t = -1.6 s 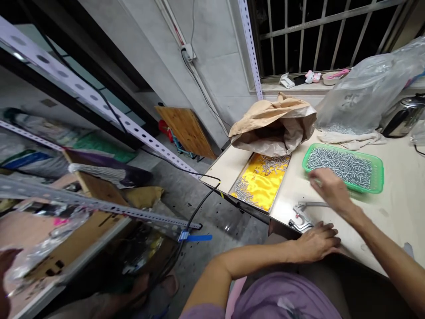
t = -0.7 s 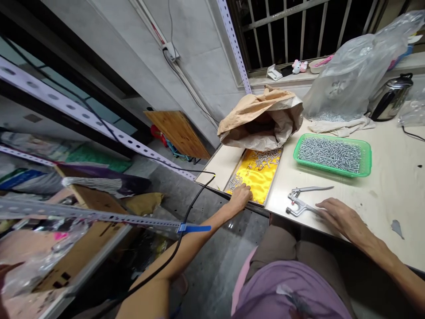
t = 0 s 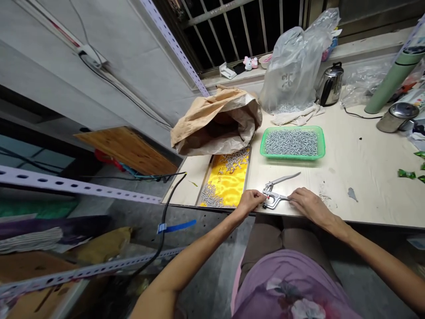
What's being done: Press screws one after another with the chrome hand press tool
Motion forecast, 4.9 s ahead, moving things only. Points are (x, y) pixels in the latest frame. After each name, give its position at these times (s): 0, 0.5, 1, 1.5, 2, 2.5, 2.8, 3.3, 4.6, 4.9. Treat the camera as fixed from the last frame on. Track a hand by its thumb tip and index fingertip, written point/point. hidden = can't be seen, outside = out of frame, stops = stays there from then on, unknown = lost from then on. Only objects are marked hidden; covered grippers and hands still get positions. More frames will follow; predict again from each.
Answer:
chrome hand press tool: (277, 194) (278, 195) (278, 196) (277, 198) (277, 198) (278, 198) (286, 197) (290, 199) (279, 199) (278, 199)
left hand: (266, 197)/(264, 201) (270, 198)/(265, 204) (267, 201)/(263, 206) (269, 206)/(263, 208) (269, 205)/(262, 208) (268, 202)/(265, 203) (285, 203)/(289, 185) (291, 203)/(290, 198) (295, 207)/(300, 200) unknown
right hand: (291, 200)/(288, 202) (290, 201)/(286, 202) (293, 201)/(287, 201) (293, 202)/(288, 204) (289, 204)/(286, 179) (290, 201)/(289, 191) (292, 206)/(288, 186) (294, 203)/(294, 200) (266, 200)/(266, 200) (258, 198)/(257, 199)

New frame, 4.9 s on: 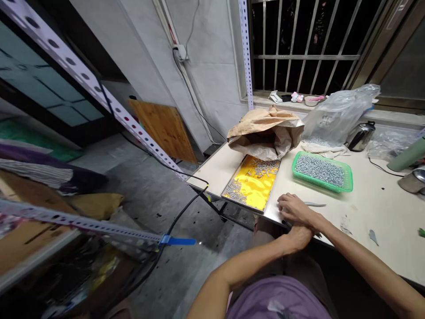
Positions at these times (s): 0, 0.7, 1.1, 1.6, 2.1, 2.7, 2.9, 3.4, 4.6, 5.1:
chrome hand press tool: (299, 217) (299, 215) (299, 214) (298, 215) (298, 216) (298, 215) (297, 216) (298, 216) (310, 217) (291, 215)
right hand: (282, 209)/(280, 210) (311, 198)/(305, 195) (309, 222)/(304, 222) (309, 226)/(305, 223) (310, 224)/(307, 226) (307, 230)/(308, 204) (307, 228)/(307, 201) (310, 224)/(311, 213) (313, 225)/(312, 212) (297, 206)/(294, 205)

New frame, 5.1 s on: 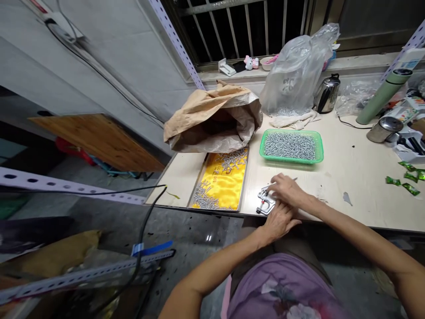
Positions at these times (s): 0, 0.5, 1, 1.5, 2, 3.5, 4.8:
chrome hand press tool: (269, 200) (270, 198) (272, 196) (272, 196) (272, 196) (272, 199) (286, 199)
left hand: (300, 222)/(297, 211) (290, 205)/(297, 202) (206, 188)/(206, 190) (209, 188)/(212, 189) (260, 199)/(258, 203) (264, 209)/(259, 209) (283, 209)/(287, 191)
right hand: (271, 191)/(269, 190) (254, 174)/(251, 176) (283, 169)/(280, 165) (292, 196)/(286, 194) (288, 205)/(283, 202) (282, 207)/(280, 184) (288, 210)/(287, 194)

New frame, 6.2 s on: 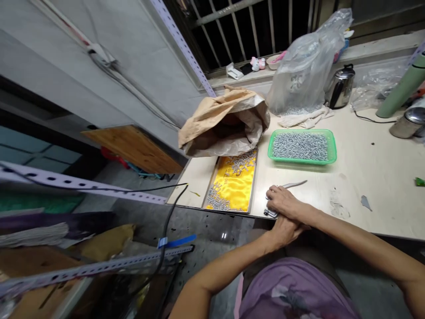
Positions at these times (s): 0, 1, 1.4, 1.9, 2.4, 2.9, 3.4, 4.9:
small silver screw: hidden hidden (261, 197) (272, 206) (273, 209) (272, 209) (271, 210) hidden
left hand: (308, 227)/(307, 213) (218, 185)/(220, 189) (259, 195)/(260, 197) (274, 204)/(270, 209) (274, 209)/(267, 214) (274, 210)/(269, 214) (273, 209)/(268, 215) (295, 215)/(300, 206)
right hand: (271, 205)/(273, 207) (293, 183)/(286, 177) (297, 212)/(293, 209) (301, 207)/(300, 209) (302, 208)/(300, 212) (294, 212)/(289, 181) (295, 207)/(296, 194) (304, 201)/(302, 196)

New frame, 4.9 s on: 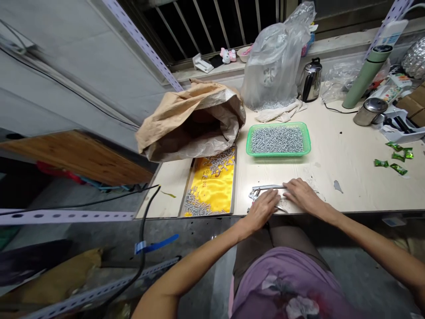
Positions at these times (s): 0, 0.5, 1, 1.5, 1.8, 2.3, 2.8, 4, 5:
chrome hand press tool: (267, 193) (261, 200) (262, 199) (264, 198) (266, 199) (265, 192) (265, 194) (266, 196) (277, 195)
left hand: (278, 207)/(282, 198) (285, 217)/(286, 204) (247, 195)/(249, 191) (195, 192)/(199, 196) (203, 189)/(204, 193) (259, 198)/(256, 203) (258, 204)/(255, 209) (262, 204)/(256, 208) (276, 199)/(276, 192)
right hand: (284, 192)/(283, 188) (252, 203)/(255, 205) (255, 153)/(249, 147) (273, 191)/(269, 190) (278, 203)/(277, 206) (280, 193)/(279, 196) (278, 195)/(278, 195) (277, 198)/(268, 176) (280, 194)/(278, 190)

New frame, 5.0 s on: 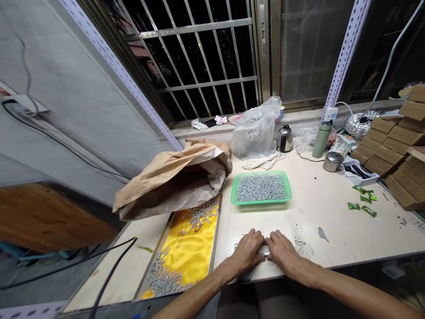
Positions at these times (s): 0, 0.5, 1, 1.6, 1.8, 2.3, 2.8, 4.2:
chrome hand press tool: (264, 251) (255, 246) (245, 258) (244, 258) (244, 258) (247, 254) (248, 255) (260, 248)
small silver screw: hidden hidden hidden hidden hidden (217, 254) (236, 264) hidden
left hand: (263, 256)/(262, 246) (262, 264)/(266, 247) (279, 286)/(276, 267) (169, 248)/(172, 251) (166, 249)/(171, 250) (212, 256)/(215, 255) (237, 264)/(235, 270) (260, 263)/(261, 232)
right hand: (267, 248)/(265, 243) (268, 246)/(269, 241) (237, 261)/(241, 263) (247, 191)/(249, 188) (247, 221)/(248, 217) (262, 255)/(266, 261) (265, 258)/(264, 263) (265, 264)/(263, 240)

